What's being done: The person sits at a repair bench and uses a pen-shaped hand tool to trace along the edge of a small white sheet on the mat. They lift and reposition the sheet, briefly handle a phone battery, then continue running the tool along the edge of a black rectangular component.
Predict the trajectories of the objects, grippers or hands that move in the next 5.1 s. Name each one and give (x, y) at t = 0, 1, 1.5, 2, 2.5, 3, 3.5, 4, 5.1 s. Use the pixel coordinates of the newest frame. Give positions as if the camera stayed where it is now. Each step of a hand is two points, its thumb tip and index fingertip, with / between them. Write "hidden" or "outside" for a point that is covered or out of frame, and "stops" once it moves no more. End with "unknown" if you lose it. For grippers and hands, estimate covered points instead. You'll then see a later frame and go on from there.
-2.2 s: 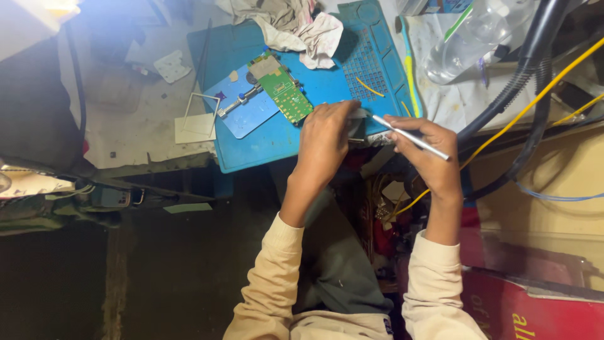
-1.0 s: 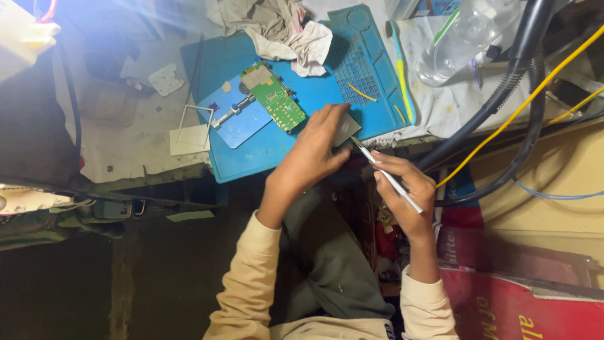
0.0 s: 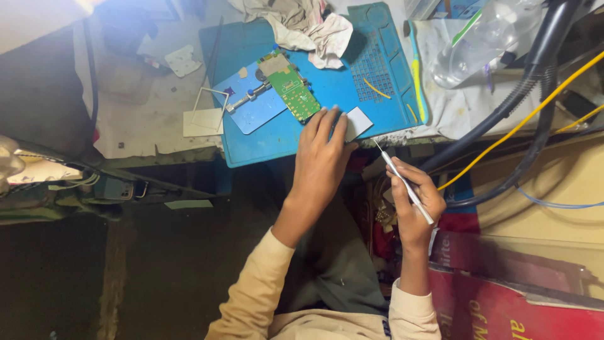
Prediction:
silver craft knife: (405, 184) (399, 172) (410, 172) (406, 166) (407, 161) (415, 170) (411, 174) (411, 170) (412, 161)
left hand: (350, 147)/(344, 119) (357, 144)/(347, 118) (350, 150)/(357, 128) (343, 152)/(354, 127) (347, 149)/(356, 127) stops
right hand: (394, 177)/(397, 167) (388, 166)/(391, 156) (400, 171)/(402, 163) (392, 163)/(394, 156) (396, 159)/(398, 150) (405, 168)/(407, 159) (402, 172)/(405, 163) (400, 168)/(402, 159) (399, 157)/(402, 149)

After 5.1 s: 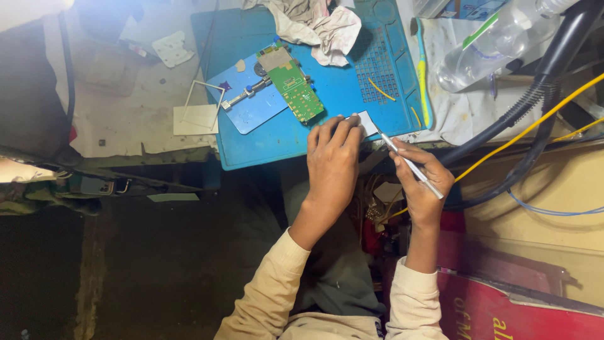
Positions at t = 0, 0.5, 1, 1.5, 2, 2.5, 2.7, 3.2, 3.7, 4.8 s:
silver craft knife: (410, 163) (407, 158) (403, 157) (402, 147) (435, 154) (436, 152) (419, 165) (446, 159) (450, 164) (475, 229)
small white sheet: (366, 124) (366, 125) (366, 125) (364, 123) (365, 124) (377, 148) (371, 143) (341, 130) (329, 138) (360, 185)
black rectangular display panel: hidden hidden hidden hidden hidden (382, 164) (374, 167) (391, 149) (396, 150) hidden
left hand: (355, 141)/(358, 130) (356, 142)/(359, 131) (356, 141)/(358, 130) (358, 136)/(356, 128) (362, 138)/(360, 106) (370, 149)/(370, 136) (361, 142)/(363, 138) (333, 131)/(336, 124) (318, 134)/(324, 132) (370, 198)/(354, 174)
right hand: (397, 159)/(400, 150) (394, 153)/(398, 145) (388, 150)/(392, 141) (391, 142)/(395, 130) (447, 158)/(433, 140) (417, 146)/(414, 145) (384, 157)/(391, 142) (415, 146)/(419, 140) (417, 149)/(422, 145) (464, 179)/(464, 174)

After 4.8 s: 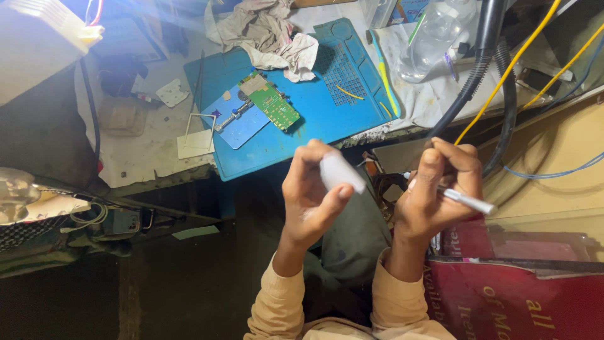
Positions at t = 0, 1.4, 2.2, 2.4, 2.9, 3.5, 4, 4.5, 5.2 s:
silver craft knife: (453, 195) (433, 182) (390, 141) (403, 142) (425, 148) (379, 103) (374, 145) (367, 147) (418, 167)
small white sheet: (341, 174) (352, 175) (339, 153) (349, 158) (308, 146) (309, 146) (296, 154) (289, 148) (184, 176)
black rectangular display panel: hidden hidden (359, 131) (374, 124) (395, 120) (356, 102) (345, 99) stops
orange flex cable: hidden hidden (335, 130) (342, 128) (340, 143) (346, 140) (335, 136) (337, 144) (387, 149)
left hand: (352, 184)/(334, 165) (357, 169)/(351, 145) (332, 150)/(330, 133) (338, 153)/(338, 137) (328, 141)/(325, 138) (331, 137)/(329, 132) (320, 141)/(318, 137) (310, 142)/(317, 137) (206, 148)/(202, 145)
right hand: (432, 151)/(433, 148) (410, 140)/(413, 134) (370, 127)/(375, 122) (387, 127)/(394, 122) (407, 124)/(415, 123) (359, 97)/(372, 90) (350, 140)/(348, 135) (349, 144)/(347, 146) (401, 151)/(397, 147)

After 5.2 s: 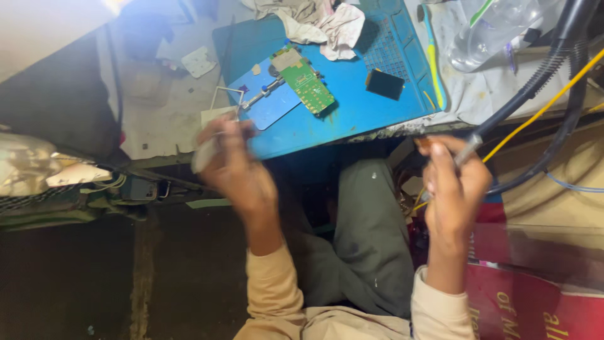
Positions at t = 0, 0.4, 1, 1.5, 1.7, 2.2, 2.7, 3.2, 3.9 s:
silver craft knife: (454, 166) (490, 245) (443, 232) (386, 189) (401, 165) (428, 190) (430, 215) (453, 254) (436, 238)
small white sheet: (206, 153) (153, 159) (220, 136) (265, 141) (322, 172) (332, 214) (326, 207) (334, 252) (283, 218)
orange flex cable: (422, 143) (471, 237) hidden hidden hidden hidden hidden hidden hidden
left hand: (230, 125)/(226, 121) (158, 139)/(147, 132) (238, 121)/(224, 112) (289, 124)/(289, 117) (341, 172)/(339, 147) (378, 203)/(371, 189) (370, 204)/(365, 191) (386, 246)/(372, 221) (299, 193)/(282, 185)
right hand: (437, 147)/(433, 142) (474, 232)/(474, 229) (439, 214)/(442, 206) (356, 184)/(361, 165) (365, 159)/(362, 150) (417, 200)/(409, 195) (417, 220)/(407, 219) (420, 259)/(417, 251) (414, 234)/(415, 206)

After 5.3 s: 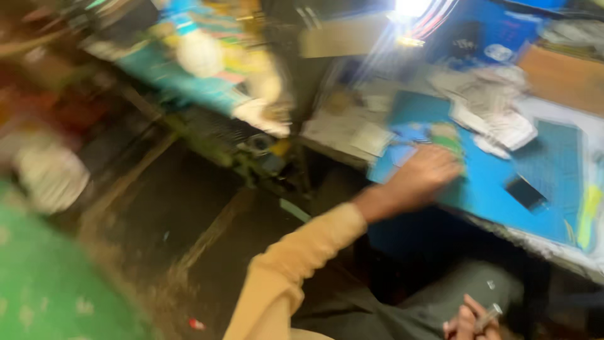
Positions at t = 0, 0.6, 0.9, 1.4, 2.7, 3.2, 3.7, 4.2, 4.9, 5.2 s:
silver craft knife: (486, 319) (558, 318) (603, 321) (486, 294) (488, 335) (511, 274) (499, 287) (493, 286) (497, 280) (489, 278)
black rectangular display panel: (526, 193) (526, 193) (531, 193) (525, 205) (499, 211) stops
left hand: (444, 181)/(463, 169) (503, 203)/(511, 189) (520, 212)/(541, 181) (500, 217)/(509, 197) (407, 216)/(416, 208) (475, 218)/(490, 186) (475, 222)/(482, 199) (479, 220)/(488, 205) (480, 216)/(487, 204) unknown
right hand: (470, 301)/(474, 286) (598, 314)/(573, 296) outside/(578, 322) (487, 277)/(513, 267) (486, 334)/(507, 316) (507, 266)/(523, 258) (490, 266)/(501, 259) (485, 265)/(496, 257) (489, 262)/(500, 252) (484, 258)/(495, 249)

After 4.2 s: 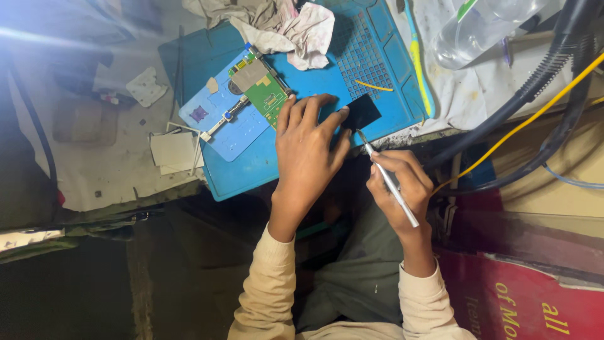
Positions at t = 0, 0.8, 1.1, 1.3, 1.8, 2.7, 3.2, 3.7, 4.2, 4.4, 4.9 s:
silver craft knife: (389, 180) (389, 172) (383, 175) (380, 176) (378, 174) (385, 169) (382, 170) (380, 172) (386, 165) stops
right hand: (374, 165)/(378, 155) (375, 159)/(377, 148) (370, 159)/(372, 148) (368, 160)/(371, 150) (368, 162)/(371, 149) (377, 155)/(382, 141) (375, 156)/(377, 142) stops

